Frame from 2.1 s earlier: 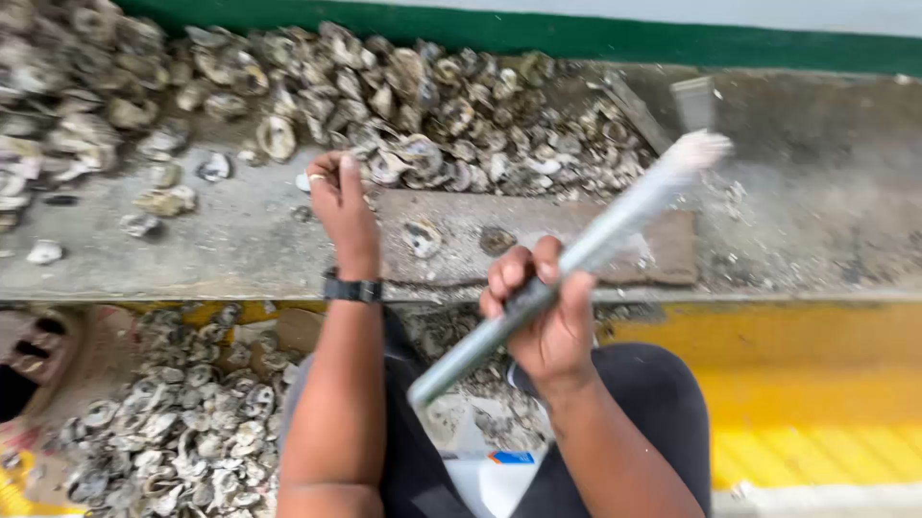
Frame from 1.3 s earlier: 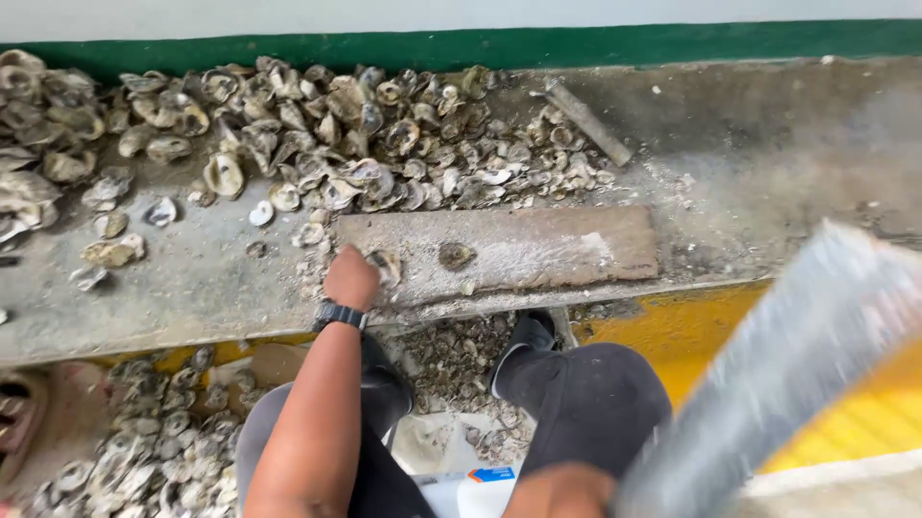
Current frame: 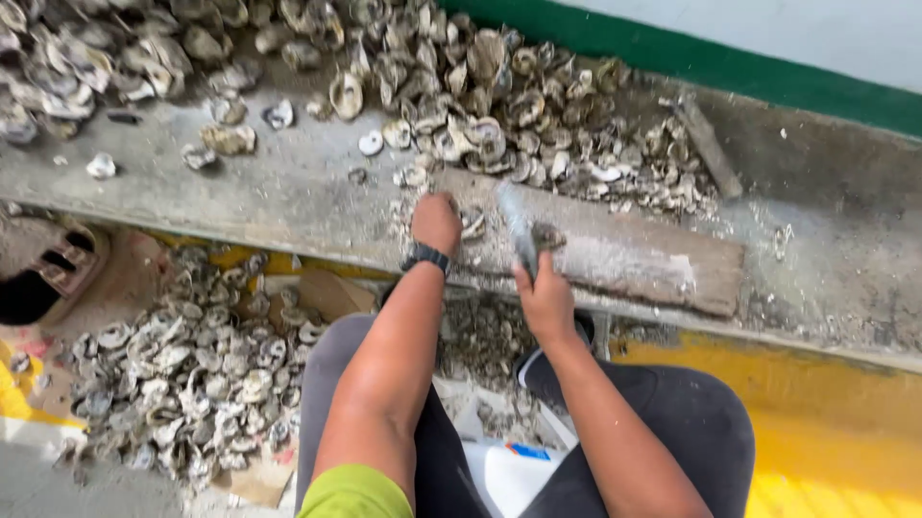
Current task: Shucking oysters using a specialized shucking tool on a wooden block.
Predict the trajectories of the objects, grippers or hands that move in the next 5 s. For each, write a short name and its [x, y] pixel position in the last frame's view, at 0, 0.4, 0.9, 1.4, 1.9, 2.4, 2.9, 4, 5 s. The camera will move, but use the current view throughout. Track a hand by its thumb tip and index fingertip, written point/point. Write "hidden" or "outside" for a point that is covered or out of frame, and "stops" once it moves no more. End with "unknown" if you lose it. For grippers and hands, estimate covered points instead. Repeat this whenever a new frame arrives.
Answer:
metal pipe shucking tool with spike: [521, 242] [532, 231] [554, 234] [656, 226] [714, 246] [606, 225] [521, 232] [518, 243] [544, 216]
pale oyster shell with dark spot: [470, 223] [470, 218] [471, 210] [391, 205] hidden hidden hidden hidden hidden
dark brown oyster shell: [546, 236] [546, 236] [546, 236] [546, 236] [546, 236] [537, 231] [463, 198] [472, 205] [489, 212]
left hand: [447, 210]/[451, 208] [447, 213]/[450, 211] [451, 206]/[448, 200] [405, 179]/[395, 169] [418, 264]/[407, 226] [522, 231]/[534, 213] [467, 208]/[459, 202] [466, 207]/[459, 205] [475, 221]/[459, 202]
right hand: [515, 263]/[534, 264] [519, 260]/[534, 262] [541, 259]/[555, 255] [633, 229]/[636, 237] [702, 237]/[697, 228] [591, 225]/[595, 225] [518, 258]/[531, 254] [530, 260]/[538, 262] [548, 240]/[556, 239]

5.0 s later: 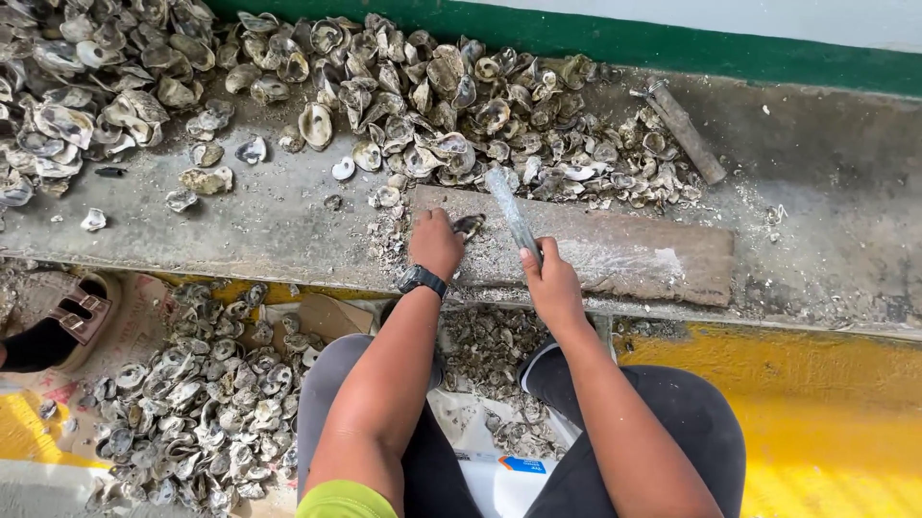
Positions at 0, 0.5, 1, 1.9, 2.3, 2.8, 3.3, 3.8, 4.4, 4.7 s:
metal pipe shucking tool with spike: [519, 226] [500, 244] [539, 254] [513, 232] [512, 239] [493, 246] [498, 246] [494, 250] [542, 242] [506, 235]
dark brown oyster shell: [468, 226] [454, 221] [453, 215] [449, 222] stops
left hand: [457, 236]/[439, 218] [442, 223]/[433, 219] [451, 216]/[454, 219] [435, 222]/[423, 225] [434, 224]/[427, 228] [438, 220]/[427, 222] [442, 223]/[430, 221] [439, 222]/[430, 226] [434, 218]/[432, 210] [445, 227]/[436, 216]
right hand: [525, 250]/[535, 248] [508, 266]/[520, 271] [534, 249]/[524, 265] [519, 256]/[523, 265] [518, 259]/[526, 268] [502, 273]/[519, 273] [506, 274]/[519, 273] [503, 274]/[518, 276] [540, 248]/[540, 257] [516, 257]/[525, 260]

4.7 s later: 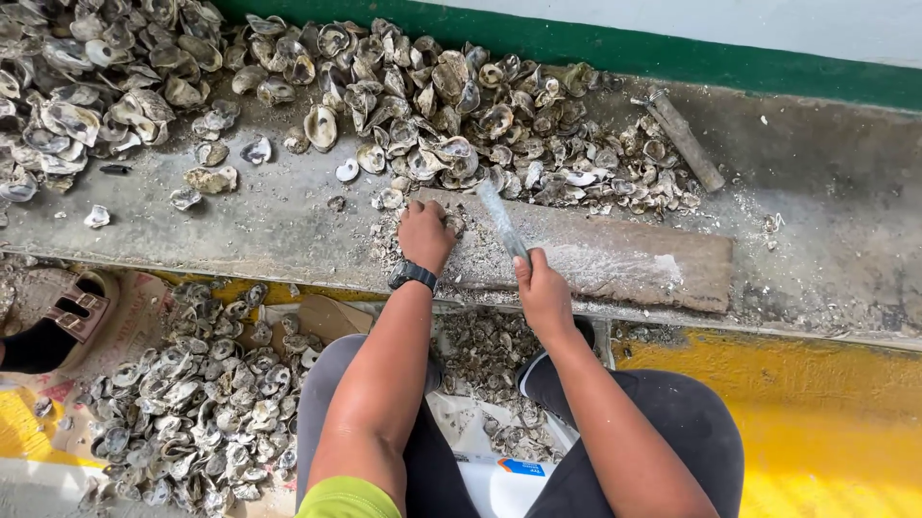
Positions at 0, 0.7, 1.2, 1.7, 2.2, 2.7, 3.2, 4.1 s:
metal pipe shucking tool with spike: [509, 235] [496, 249] [527, 234] [493, 245] [494, 243] [517, 235] [541, 226] [505, 239]
dark brown oyster shell: [454, 223] [454, 224] [456, 227] [448, 221] [451, 224] [456, 223] [452, 204] [443, 199]
left hand: [448, 226]/[439, 215] [454, 233]/[443, 217] [439, 229]/[444, 214] [438, 224]/[429, 214] [441, 229]/[430, 222] [448, 230]/[433, 224] [444, 211]/[437, 203] [446, 190]/[455, 190]
right hand: [519, 257]/[528, 260] [508, 270]/[523, 274] [530, 257]/[538, 266] [504, 268]/[521, 269] [509, 271]/[523, 270] [517, 267]/[527, 272] [542, 247]/[535, 261] [517, 268]/[523, 263]

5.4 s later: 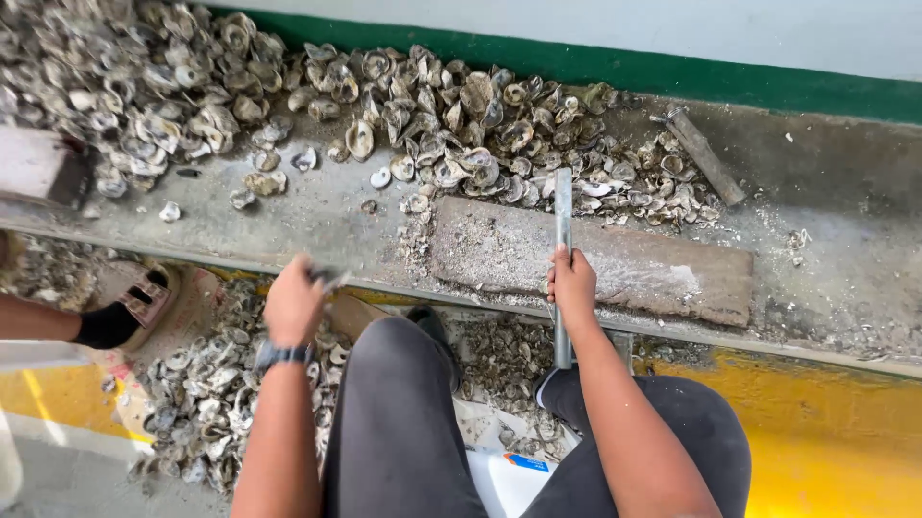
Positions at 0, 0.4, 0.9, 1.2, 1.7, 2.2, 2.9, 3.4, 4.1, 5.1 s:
metal pipe shucking tool with spike: [563, 259] [570, 272] [586, 259] [569, 255] [536, 223] [618, 239] [572, 252] [507, 250] [498, 267] [528, 258]
whitish cupped oyster shell: [483, 165] [483, 165] [484, 173] [470, 193] [517, 247] [587, 236] [516, 253] [466, 241] stops
small gray-brown oyster shell: hidden hidden hidden hidden hidden [511, 219] [429, 242] hidden hidden hidden
left hand: [319, 279]/[310, 266] [302, 313]/[279, 295] [474, 177]/[477, 145] [456, 185]/[450, 176] [519, 243]/[505, 225] [510, 224]/[511, 196] [517, 241]/[522, 212] [448, 232]/[447, 233] stops
right hand: [561, 245]/[550, 262] [562, 252]/[563, 260] [575, 250]/[579, 252] [552, 241]/[554, 254] [518, 264]/[531, 245] [594, 239]/[596, 241] [550, 256]/[560, 251] [510, 277]/[523, 277] [510, 289]/[526, 300] [525, 283]/[529, 287]

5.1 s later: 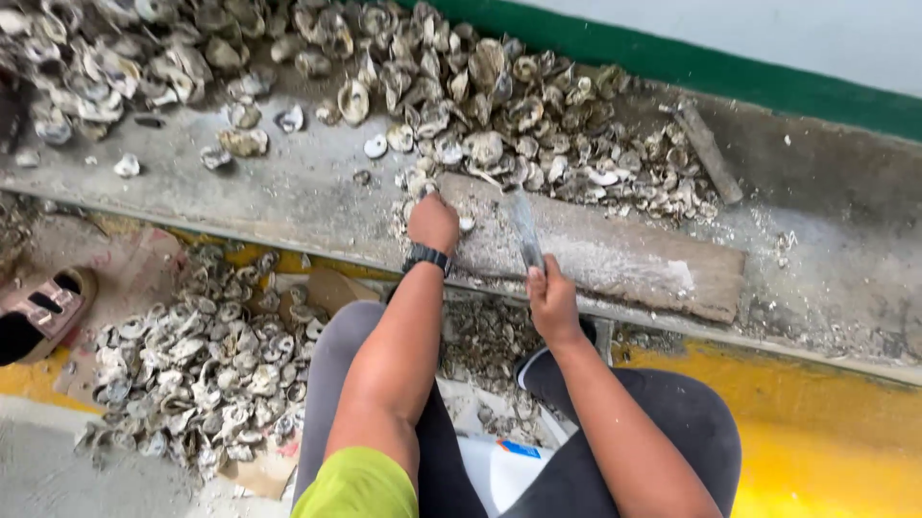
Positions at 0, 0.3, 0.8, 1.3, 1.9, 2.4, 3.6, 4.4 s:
metal pipe shucking tool with spike: [529, 242] [519, 236] [573, 248] [556, 240] [545, 236] [528, 225] [540, 230] [557, 264]
whitish cupped oyster shell: [464, 223] [464, 216] [477, 196] [473, 183] [467, 181] [470, 168] [479, 168] [301, 250]
left hand: [445, 210]/[441, 212] [446, 210]/[442, 211] [461, 194]/[461, 190] [464, 197]/[459, 181] [455, 175]/[460, 161] [470, 181]/[457, 154] [463, 184]/[438, 136] [304, 258]/[291, 245]
right hand: [526, 268]/[527, 271] [522, 269]/[531, 262] [580, 237]/[561, 258] [554, 241]/[544, 262] [545, 242]/[537, 261] [535, 251]/[539, 258] [540, 253]/[532, 262] [562, 240]/[543, 261]

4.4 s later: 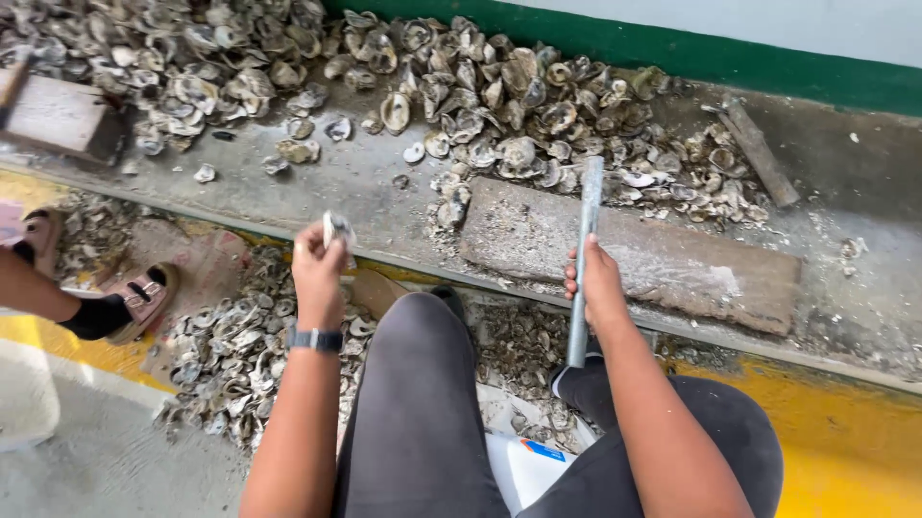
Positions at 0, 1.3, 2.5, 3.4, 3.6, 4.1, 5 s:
metal pipe shucking tool with spike: [585, 259] [578, 253] [573, 220] [554, 236] [574, 224] [581, 215] [568, 214]
small gray-brown oyster shell: hidden [447, 175] [515, 202] [517, 193] [517, 203] [513, 205] [501, 198]
left hand: [339, 238]/[328, 225] [441, 170]/[439, 162] [504, 195]/[499, 181] [499, 188]/[497, 184] [498, 185]/[498, 182] [491, 197]/[495, 181] [491, 193]/[484, 183]
right hand: [592, 234]/[571, 255] [568, 250]/[568, 248] [567, 253]/[574, 251] [560, 267]/[571, 274] [568, 268]/[574, 273] [574, 255]/[578, 260] [565, 255]/[572, 255]

